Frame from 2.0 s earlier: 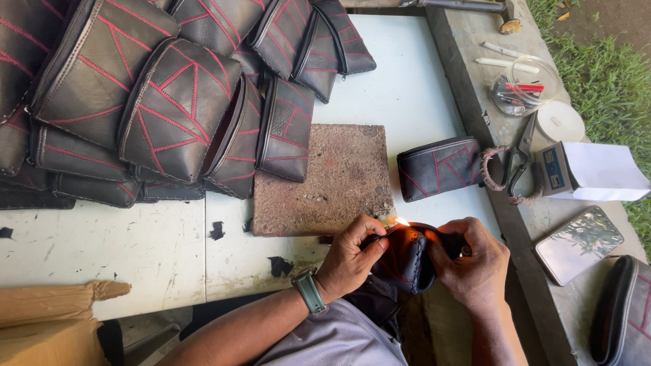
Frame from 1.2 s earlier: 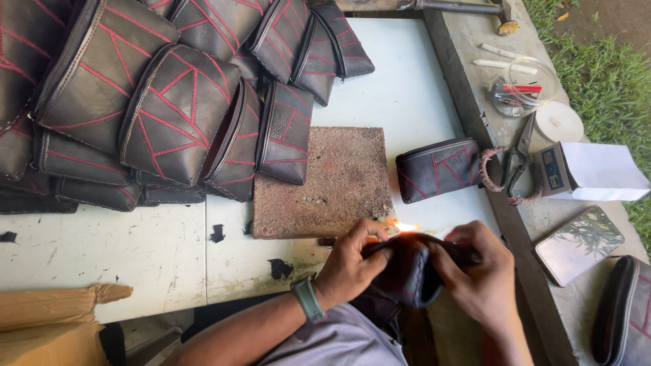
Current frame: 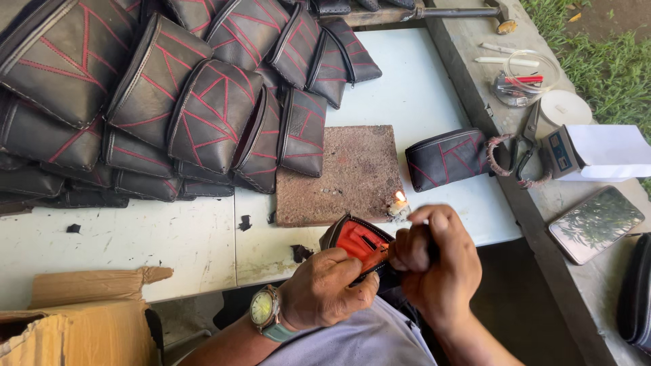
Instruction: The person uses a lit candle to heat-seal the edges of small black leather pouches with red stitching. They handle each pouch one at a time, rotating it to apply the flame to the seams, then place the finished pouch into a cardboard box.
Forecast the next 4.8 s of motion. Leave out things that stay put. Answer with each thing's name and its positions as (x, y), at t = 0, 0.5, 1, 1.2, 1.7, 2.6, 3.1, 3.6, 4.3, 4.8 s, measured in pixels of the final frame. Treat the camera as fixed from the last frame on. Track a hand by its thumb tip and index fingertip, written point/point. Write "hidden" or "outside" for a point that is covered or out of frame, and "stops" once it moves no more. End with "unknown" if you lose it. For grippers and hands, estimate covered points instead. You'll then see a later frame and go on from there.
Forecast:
black leather pouch with red stitching: (358, 246) (352, 230) (346, 225) (344, 222) (365, 297) (348, 240) (360, 266) (368, 247) (396, 257) (429, 246)
left hand: (370, 288)/(370, 285) (344, 273)/(347, 269) (339, 272)/(342, 266) (334, 270)/(337, 265) (344, 277)/(351, 255) (333, 223)/(346, 207) (304, 216)/(301, 193) (334, 232)/(322, 201) (373, 244)/(364, 214) (408, 231)/(391, 225)
right hand: (446, 225)/(418, 226) (446, 276)/(443, 254) (368, 285)/(367, 239) (366, 288)/(365, 254) (398, 280)/(410, 284) (357, 294)/(359, 238) (390, 285)/(382, 266) (411, 264)/(407, 230) (438, 247)/(435, 239) (468, 232)/(463, 227)

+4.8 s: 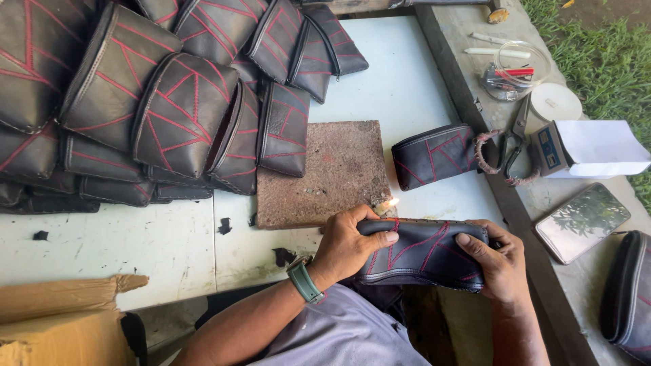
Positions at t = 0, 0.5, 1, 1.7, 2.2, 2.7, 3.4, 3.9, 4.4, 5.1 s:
black leather pouch with red stitching: (420, 253) (418, 245) (419, 242) (421, 246) (415, 253) (399, 270) (377, 272) (369, 279) (376, 271) (385, 257)
left hand: (396, 238)/(380, 230) (389, 230)/(381, 228) (390, 227)/(382, 226) (395, 232)/(382, 228) (386, 245)/(380, 219) (396, 253)/(384, 237) (374, 238)/(372, 233) (371, 231)/(366, 232) (379, 253)/(371, 236) (386, 231)/(377, 229)
right hand: (463, 238)/(458, 231) (457, 224)/(453, 219) (458, 220)/(454, 214) (462, 227)/(459, 218) (454, 238)/(449, 229) (418, 242)/(412, 231) (398, 247)/(395, 236) (387, 252)/(389, 236) (400, 247)/(398, 235) (403, 225)/(401, 221)

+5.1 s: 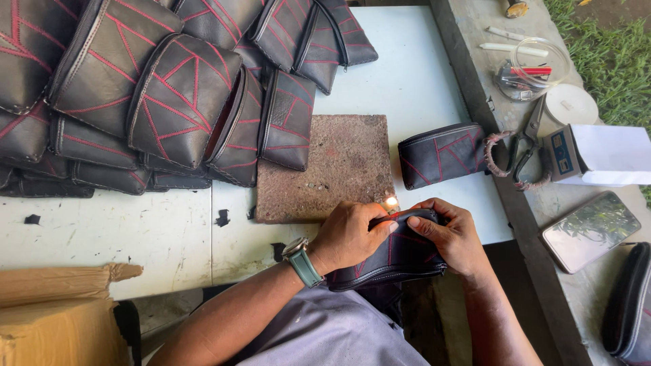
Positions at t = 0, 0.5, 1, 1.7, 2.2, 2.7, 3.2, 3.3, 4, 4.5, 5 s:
black leather pouch with red stitching: (392, 252) (390, 249) (389, 247) (372, 255) (350, 254) (321, 268) (345, 265) (352, 276) (384, 276) (383, 272) (390, 271)
left hand: (394, 225)/(384, 223) (394, 220)/(385, 217) (393, 220)/(382, 217) (360, 233)/(351, 214) (345, 238)/(333, 208) (356, 240)/(356, 206) (359, 214)/(348, 204) (370, 219)/(361, 209) (388, 216)/(374, 209) stops
right hand: (411, 219)/(409, 216) (410, 215)/(408, 210) (410, 215)/(408, 208) (414, 258)/(408, 227) (398, 240)/(398, 216) (369, 233)/(365, 219) (371, 228)/(368, 207) (377, 229)/(378, 203) (403, 218)/(407, 216) (402, 214)/(406, 213) (407, 228)/(423, 204)

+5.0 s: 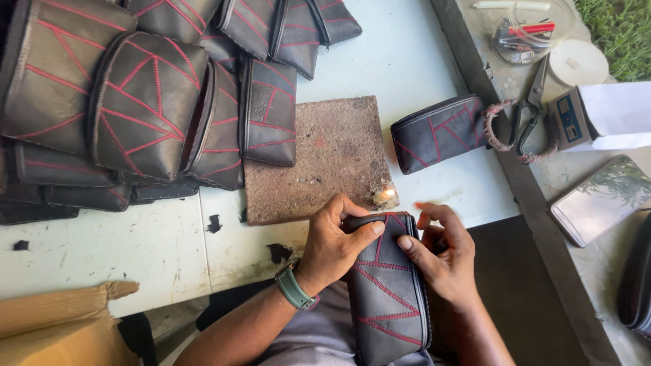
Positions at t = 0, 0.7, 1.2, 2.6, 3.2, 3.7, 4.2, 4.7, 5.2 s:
black leather pouch with red stitching: (389, 288) (394, 295) (389, 294) (386, 287) (302, 236) (236, 176) (259, 187) (298, 210) (277, 194)
left hand: (380, 227)/(366, 221) (385, 227)/(378, 221) (384, 241)/(369, 230) (363, 263)/(366, 215) (325, 250)/(273, 157) (172, 141)/(171, 117) (216, 154)/(201, 131) (257, 186)/(264, 133) (220, 160)/(259, 141)
right hand: (403, 237)/(418, 209) (395, 233)/(388, 229) (393, 242)/(389, 233) (400, 239)/(398, 231) (318, 238)/(327, 176) (337, 233)/(331, 180) (324, 244)/(329, 183) (329, 194)/(326, 193) (309, 169)/(307, 171)

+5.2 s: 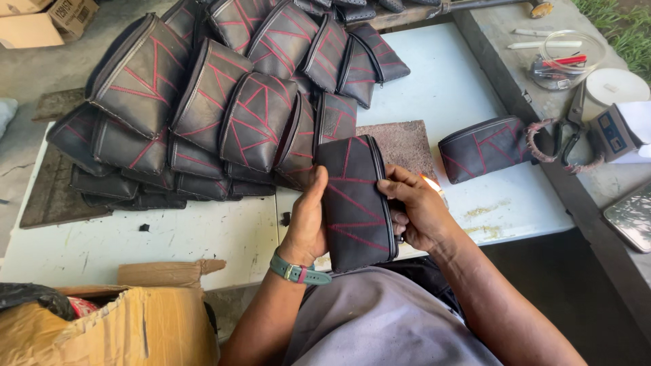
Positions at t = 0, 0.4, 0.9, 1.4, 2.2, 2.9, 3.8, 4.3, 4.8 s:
black leather pouch with red stitching: (355, 203) (356, 215) (344, 186) (333, 172) (339, 183) (335, 186) (351, 206) (340, 199) (334, 202)
left hand: (316, 172)/(344, 162) (308, 186)/(345, 174) (332, 183)/(326, 154) (326, 181)/(314, 147) (331, 193)/(318, 160) (330, 197)/(317, 158) (348, 232)/(361, 215) (322, 218)/(326, 175) (319, 191)/(323, 170)
right hand: (383, 185)/(380, 187) (387, 207)/(382, 213) (394, 190)/(369, 196) (373, 227)/(370, 198) (375, 230)/(375, 209) (385, 221)/(375, 212) (411, 220)/(386, 207) (380, 230)/(380, 199) (386, 219)/(371, 211)

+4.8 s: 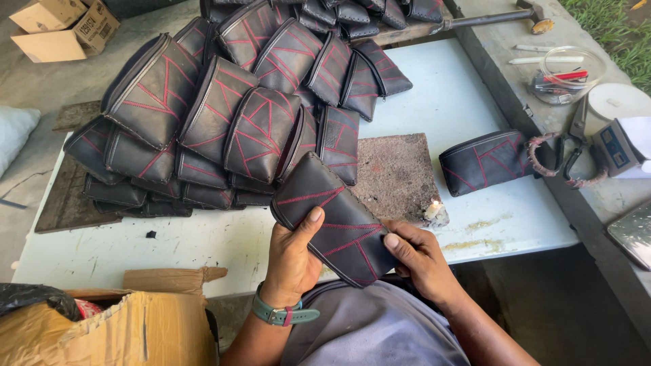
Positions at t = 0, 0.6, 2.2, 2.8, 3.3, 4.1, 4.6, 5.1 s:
black leather pouch with red stitching: (334, 221) (343, 225) (343, 247) (276, 113) (157, 6) (166, 30) stops
black leather pouch with red stitching: (485, 162) (485, 162) (485, 162) (485, 162) (485, 162) (444, 178) (465, 129) (519, 292)
left hand: (317, 211)/(321, 190) (307, 207)/(327, 194) (346, 273)/(360, 252) (249, 144)/(227, 120) outside (317, 127)/(311, 120) (446, 346)/(459, 335) (484, 322)/(473, 282)
right hand: (386, 237)/(372, 229) (397, 228)/(373, 233) (359, 241)/(360, 212) (443, 237)/(438, 217) unknown

